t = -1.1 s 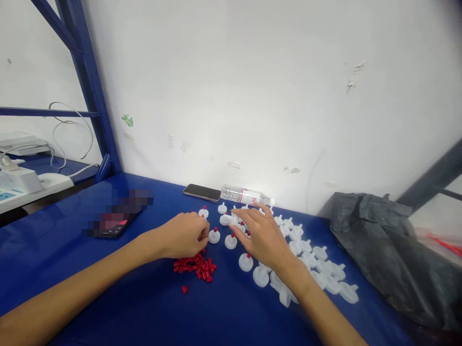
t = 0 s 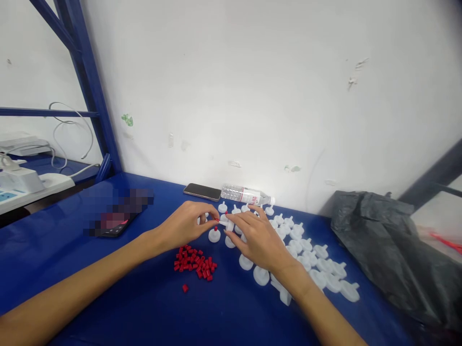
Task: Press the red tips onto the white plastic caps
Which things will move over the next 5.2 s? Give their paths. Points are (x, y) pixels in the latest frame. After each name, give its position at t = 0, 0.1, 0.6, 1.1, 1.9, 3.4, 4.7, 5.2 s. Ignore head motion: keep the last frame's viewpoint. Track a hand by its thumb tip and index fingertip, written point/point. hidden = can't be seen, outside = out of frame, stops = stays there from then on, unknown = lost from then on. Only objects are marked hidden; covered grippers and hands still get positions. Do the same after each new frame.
white plastic cap: (226, 221) (226, 221) (226, 220) (224, 221) (214, 220) hidden hidden hidden
white plastic cap: hidden hidden hidden hidden (253, 218) (253, 221) (237, 223) (232, 223)
left hand: (218, 222)/(218, 222) (218, 222)/(221, 221) (217, 222)/(221, 223) (217, 222)/(213, 236) (210, 216)/(219, 218) (214, 226)/(216, 231) (223, 217)/(225, 219) (225, 221)/(226, 222)
right hand: (230, 231)/(225, 216) (230, 230)/(225, 215) (230, 229)/(223, 214) (232, 230)/(218, 216) (258, 210)/(253, 210) (253, 217)/(253, 218) (228, 233)/(232, 216) (228, 234)/(228, 219)

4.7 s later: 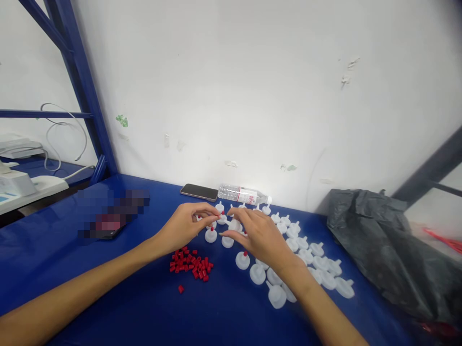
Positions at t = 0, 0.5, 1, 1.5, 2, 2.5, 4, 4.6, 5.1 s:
white plastic cap: (232, 223) (227, 223) (224, 224) (199, 218) (197, 218) hidden hidden hidden hidden
white plastic cap: hidden hidden hidden hidden hidden (235, 214) (232, 217) (226, 220) (223, 223)
small red tip: hidden hidden hidden hidden hidden hidden (202, 239) (218, 219) (216, 221)
left hand: (219, 217)/(221, 218) (221, 221)/(222, 222) (213, 221)/(220, 227) (210, 211)/(215, 212) (207, 210)/(210, 214) (221, 197)/(220, 201) (203, 239)/(204, 243) (219, 222)/(221, 221) (216, 222)/(219, 226)
right hand: (224, 233)/(227, 216) (223, 234)/(223, 218) (223, 235)/(219, 221) (236, 217)/(231, 214) (231, 222)/(229, 221) (235, 217)/(231, 217) (230, 221)/(230, 211) (226, 226)/(225, 215) (223, 231)/(221, 217)

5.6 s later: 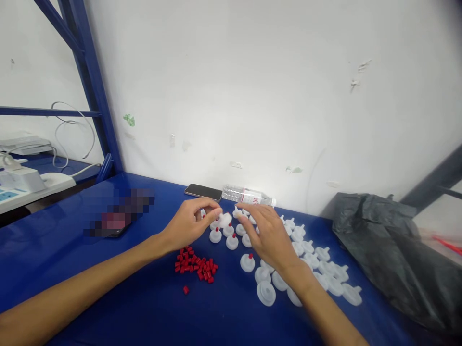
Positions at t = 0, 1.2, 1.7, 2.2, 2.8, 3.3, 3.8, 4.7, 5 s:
white plastic cap: hidden (247, 213) (247, 216) (247, 216) (229, 222) (228, 221) (194, 220) hidden hidden
small red tip: hidden hidden (211, 248) (219, 234) (222, 219) hidden hidden hidden hidden
left hand: (220, 212)/(220, 217) (207, 257)/(206, 263) (208, 247)/(210, 250) (215, 235)/(217, 237) (222, 223)/(225, 220) (222, 214)/(222, 218) (194, 216)/(186, 222) (214, 259)/(218, 266) (216, 255)/(217, 259)
right hand: (240, 218)/(236, 208) (247, 216)/(243, 210) (245, 219)/(240, 213) (246, 221)/(239, 211) (232, 231)/(226, 221) (230, 229)/(229, 218) (253, 215)/(249, 219) (253, 213)/(247, 214) (252, 213)/(248, 213)

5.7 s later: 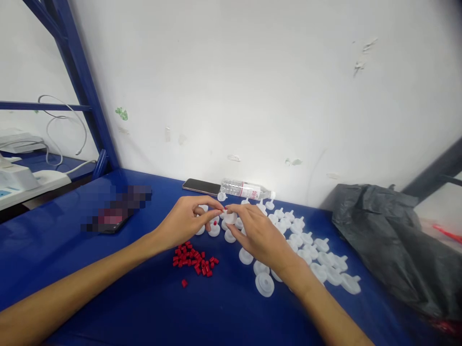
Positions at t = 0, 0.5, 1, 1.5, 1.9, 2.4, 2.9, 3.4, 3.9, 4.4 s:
white plastic cap: (230, 216) (226, 219) (225, 219) (222, 221) (215, 239) stops
small red tip: (222, 210) (218, 215) hidden hidden hidden hidden hidden hidden (215, 235) (215, 235)
white plastic cap: hidden hidden hidden hidden hidden hidden (256, 206) (258, 207) (231, 216) (228, 216)
small red tip: hidden hidden hidden hidden hidden hidden (213, 258) (222, 230) (223, 212) (219, 212)
left hand: (223, 211)/(223, 213) (215, 214)/(220, 217) (214, 219)/(208, 230) (216, 220)/(205, 234) (218, 236)/(199, 247) (218, 237)/(204, 246) (213, 259)/(212, 262) (219, 235)/(221, 233) (219, 216)/(226, 213) (221, 215)/(225, 213)
right hand: (232, 225)/(225, 213) (228, 226)/(220, 220) (229, 227)/(220, 224) (230, 231)/(214, 232) (254, 202)/(248, 197) (259, 208)/(261, 215) (257, 209)/(260, 217) (255, 208)/(255, 204) (234, 222)/(232, 214) (231, 223)/(225, 212)

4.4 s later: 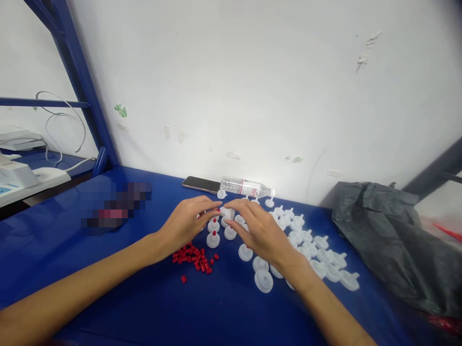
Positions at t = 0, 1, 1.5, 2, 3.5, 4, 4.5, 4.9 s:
white plastic cap: (227, 213) (224, 219) (189, 194) hidden hidden hidden hidden hidden
white plastic cap: hidden hidden (256, 203) (253, 203) (236, 212) (233, 215) (228, 215) (227, 217)
left hand: (220, 212)/(224, 210) (220, 215)/(217, 230) (184, 185)/(177, 196) (185, 192)/(178, 204) (220, 203)/(221, 206) (224, 210)/(225, 213) (224, 210)/(224, 213) (219, 212)/(217, 221)
right hand: (230, 220)/(224, 209) (231, 224)/(220, 225) (262, 196)/(258, 193) (253, 205)/(248, 199) (237, 217)/(227, 207) (234, 221)/(224, 209) (229, 221)/(223, 209) (229, 224)/(220, 210)

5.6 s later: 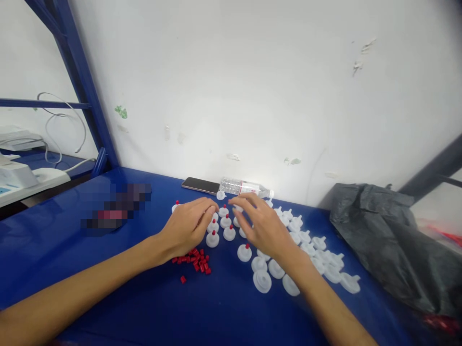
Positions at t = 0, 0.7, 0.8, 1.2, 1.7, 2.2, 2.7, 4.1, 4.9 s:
white plastic cap: (220, 194) (220, 194) (222, 190) (220, 187) (203, 203) (198, 205) hidden hidden hidden
white plastic cap: hidden hidden hidden (246, 203) (246, 203) (246, 204) (229, 210) (242, 208) (234, 215)
left hand: (214, 207)/(217, 216) (220, 191)/(220, 192) (226, 191)/(225, 188) (221, 191)/(221, 191) (206, 196)/(211, 194) (199, 198)/(199, 199) (234, 206)/(234, 192) (226, 203)/(225, 204) (221, 212)/(226, 214)
right hand: (239, 212)/(229, 205) (249, 208)/(245, 213) (251, 205)/(246, 209) (247, 206)/(243, 207) (246, 209)/(243, 212) (245, 209)/(242, 213) (225, 223)/(224, 194) (239, 211)/(235, 201) (232, 221)/(232, 212)

